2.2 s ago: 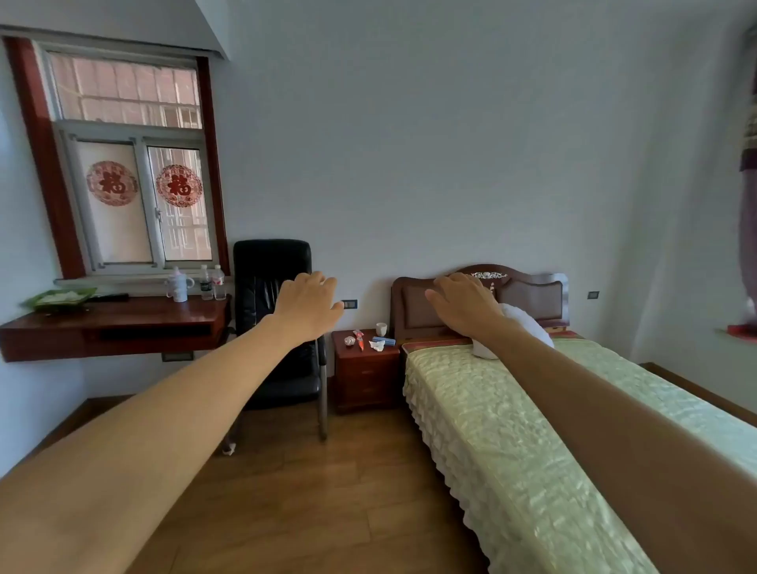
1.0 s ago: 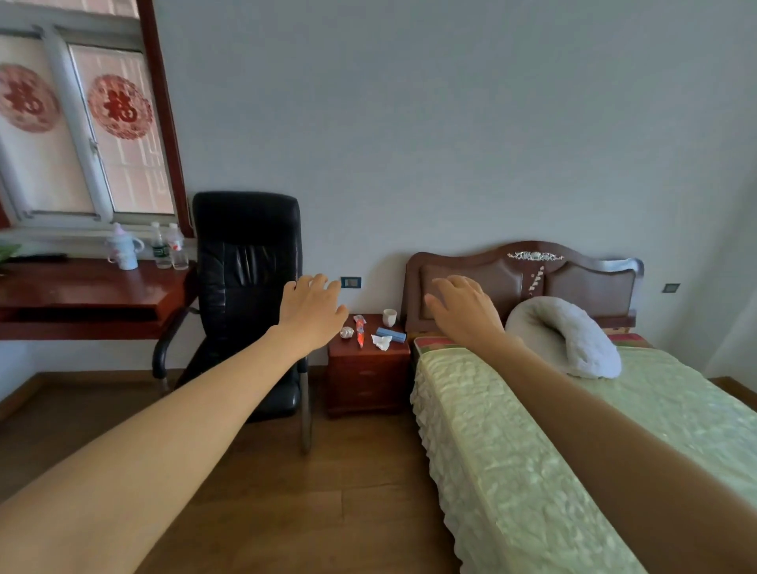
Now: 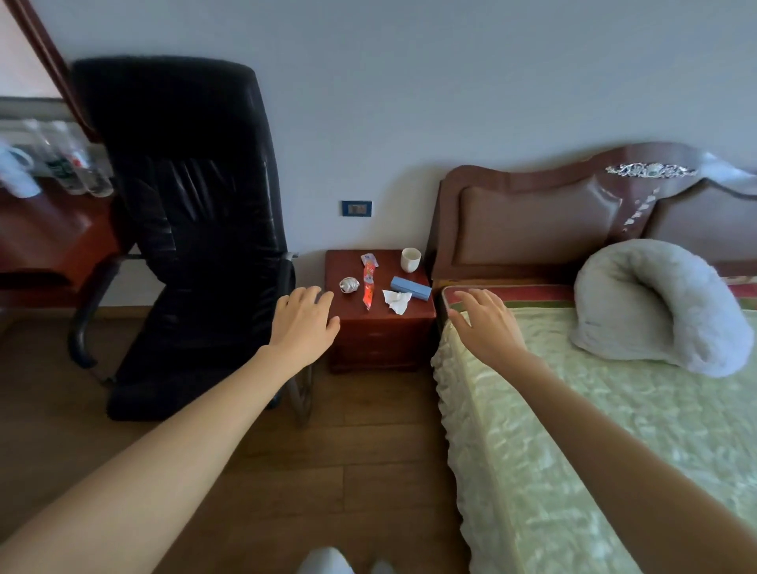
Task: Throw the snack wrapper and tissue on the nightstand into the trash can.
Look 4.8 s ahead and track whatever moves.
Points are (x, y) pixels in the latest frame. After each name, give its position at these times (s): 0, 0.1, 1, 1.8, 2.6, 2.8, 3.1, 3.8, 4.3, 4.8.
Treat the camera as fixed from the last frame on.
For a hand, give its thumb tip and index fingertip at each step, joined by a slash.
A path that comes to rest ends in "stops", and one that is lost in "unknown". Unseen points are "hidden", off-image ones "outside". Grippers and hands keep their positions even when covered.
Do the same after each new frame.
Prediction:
red snack wrapper: (368, 285) (368, 285) (368, 285) (368, 285) (368, 285) (370, 280) (377, 280) (414, 232) (491, 270) (605, 511)
crumpled white tissue: (396, 302) (396, 302) (396, 302) (396, 302) (395, 302) (399, 295) (406, 284) (430, 258) (492, 329) outside
left hand: (337, 315)/(328, 289) (342, 306)/(335, 284) (361, 249)/(357, 239) (371, 283)/(364, 279) (377, 296)/(368, 284) (379, 294)/(366, 282) (374, 288)/(371, 283) (395, 237)/(399, 228) (462, 270)/(472, 262) (553, 484)/(576, 478)
right hand: (454, 308)/(458, 295) (451, 295)/(456, 281) (412, 249)/(416, 246) (397, 294)/(396, 285) (405, 304)/(400, 298) (407, 295)/(404, 290) (411, 282)/(410, 281) (436, 260)/(436, 255) (496, 331)/(503, 331) outside

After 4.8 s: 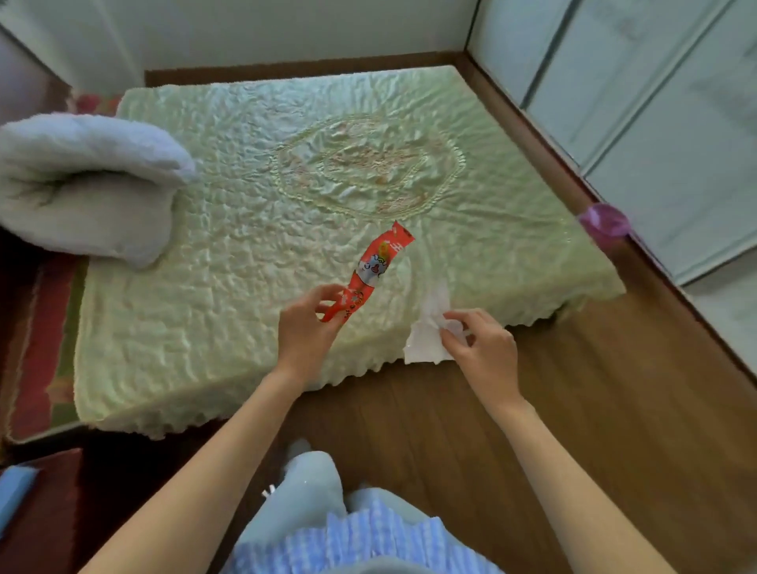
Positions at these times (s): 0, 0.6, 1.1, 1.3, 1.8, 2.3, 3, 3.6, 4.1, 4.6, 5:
red snack wrapper: (368, 273) (597, 248) (701, 264) (753, 267) outside outside (746, 167) (667, 165) (617, 207) (604, 231) (601, 236)
crumpled white tissue: (431, 329) (668, 336) (750, 369) outside outside outside outside (700, 176) (621, 219) (604, 238) (604, 238)
left hand: (353, 309)/(345, 290) (576, 256)/(585, 242) (696, 254)/(704, 245) (756, 259)/outside outside outside outside (701, 149)/(698, 145) (638, 193)/(634, 190) (622, 218)/(619, 216) (621, 220)/(616, 219)
right hand: (443, 331)/(443, 318) (689, 337)/(700, 330) outside outside outside outside outside (729, 154)/(725, 152) (643, 201)/(638, 201) (630, 218)/(627, 217) (636, 213)/(633, 214)

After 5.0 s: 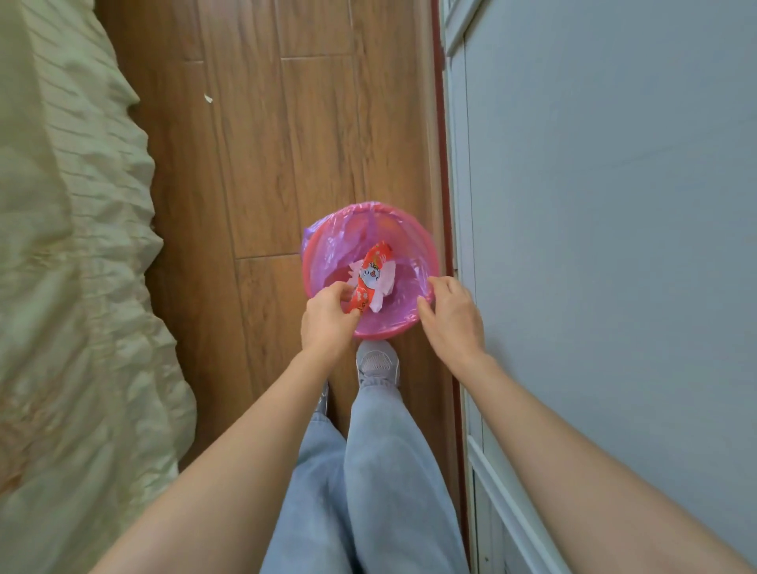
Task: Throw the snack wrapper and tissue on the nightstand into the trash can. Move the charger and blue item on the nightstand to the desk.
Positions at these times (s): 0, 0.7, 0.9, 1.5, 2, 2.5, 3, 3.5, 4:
left hand: (356, 309)/(356, 291) (217, 336)/(194, 288) outside unknown
right hand: (423, 296)/(430, 280) (388, 295)/(400, 240) (333, 443)/(346, 315) unknown

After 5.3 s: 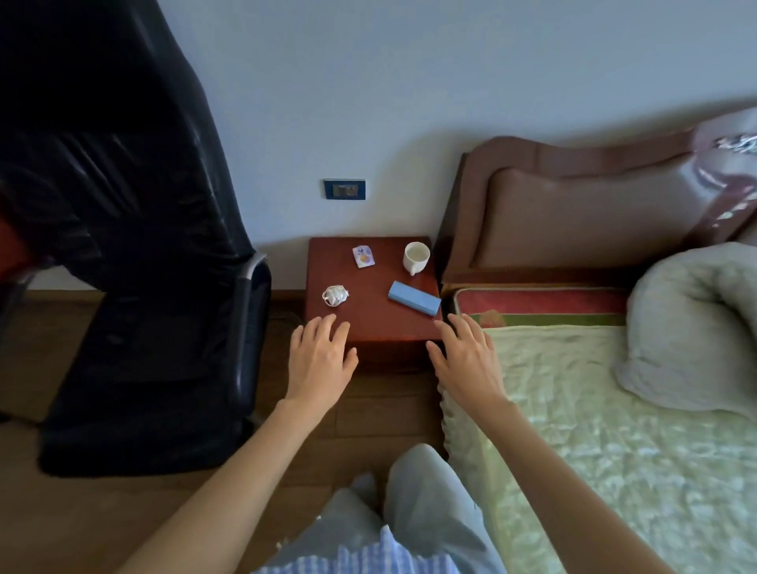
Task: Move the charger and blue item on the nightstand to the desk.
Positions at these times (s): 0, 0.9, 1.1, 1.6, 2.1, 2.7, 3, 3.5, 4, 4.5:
white charger with coiled cable: (335, 296) (335, 296) (335, 296) (335, 296) (340, 294) (335, 293) (325, 293) (262, 393) outside outside
blue rectangular case: (414, 298) (414, 298) (414, 298) (414, 298) (396, 294) (386, 282) (371, 269) (315, 309) (190, 543) outside
left hand: (349, 352)/(340, 328) (352, 278)/(346, 268) (349, 288)/(342, 277) (343, 304)/(332, 287) (345, 304)/(334, 285) (343, 300)/(332, 285) (334, 300)/(318, 284) (279, 393)/(246, 384) outside outside
right hand: (432, 345)/(442, 325) (405, 272)/(407, 266) (402, 294)/(402, 277) (411, 311)/(413, 289) (398, 305)/(401, 284) (391, 294)/(391, 272) (381, 281)/(377, 258) (332, 325)/(315, 291) (229, 553)/(177, 516) outside

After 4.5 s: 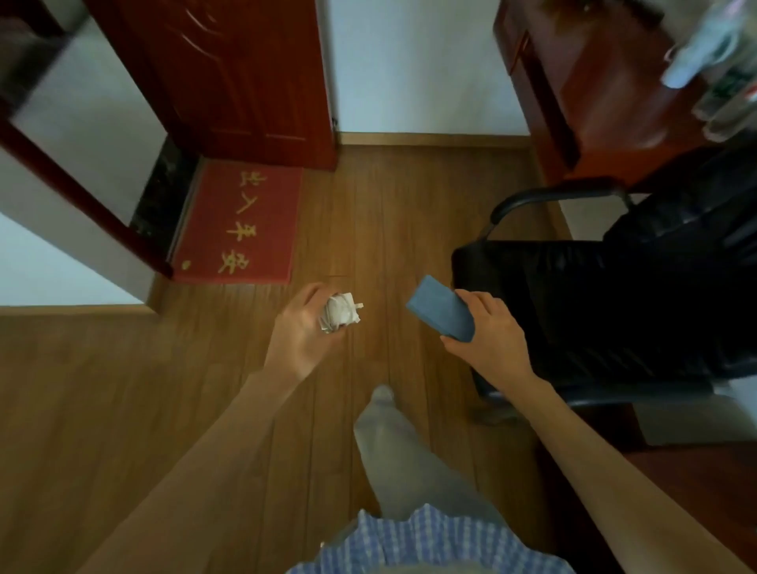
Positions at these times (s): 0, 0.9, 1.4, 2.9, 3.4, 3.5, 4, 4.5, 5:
white charger with coiled cable: (341, 311) (378, 54) (445, 18) (615, 34) (627, 56) (628, 58) (628, 67) (641, 80) (651, 92)
blue rectangular case: (446, 310) (457, 77) (507, 47) (652, 63) (678, 99) (679, 101) (674, 110) stops
left hand: (346, 328)/(341, 292) (382, 72)/(383, 46) (446, 31)/(453, 10) (607, 37)/(626, 28) (621, 56)/(640, 51) (623, 58)/(642, 52) (626, 64)/(643, 59) (637, 75)/(654, 69) (647, 85)/(665, 78)
right hand: (443, 336)/(461, 291) (451, 109)/(472, 73) (496, 71)/(524, 47) (632, 74)/(667, 66) (662, 107)/(693, 100) (662, 110)/(693, 103) (658, 116)/(687, 110) (629, 106)/(653, 112) (616, 106)/(642, 115)

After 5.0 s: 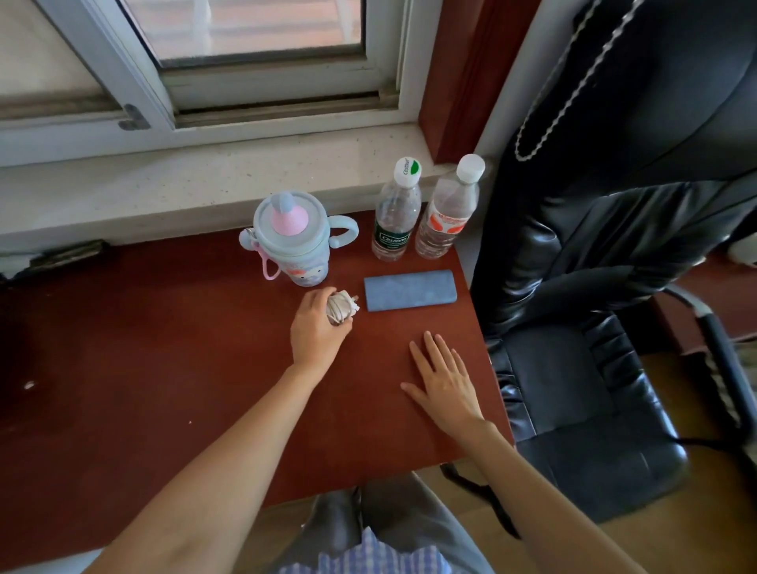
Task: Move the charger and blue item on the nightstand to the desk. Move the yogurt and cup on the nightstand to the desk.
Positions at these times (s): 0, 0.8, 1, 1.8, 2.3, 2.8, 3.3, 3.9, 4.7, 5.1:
left hand: (351, 322)/(335, 292) (359, 321)/(336, 285) (351, 317)/(323, 283) (393, 438)/(405, 407) outside outside outside outside outside outside
right hand: (403, 379)/(415, 338) (404, 380)/(416, 344) (405, 378)/(415, 339) (506, 552)/(529, 531) outside outside outside outside outside outside

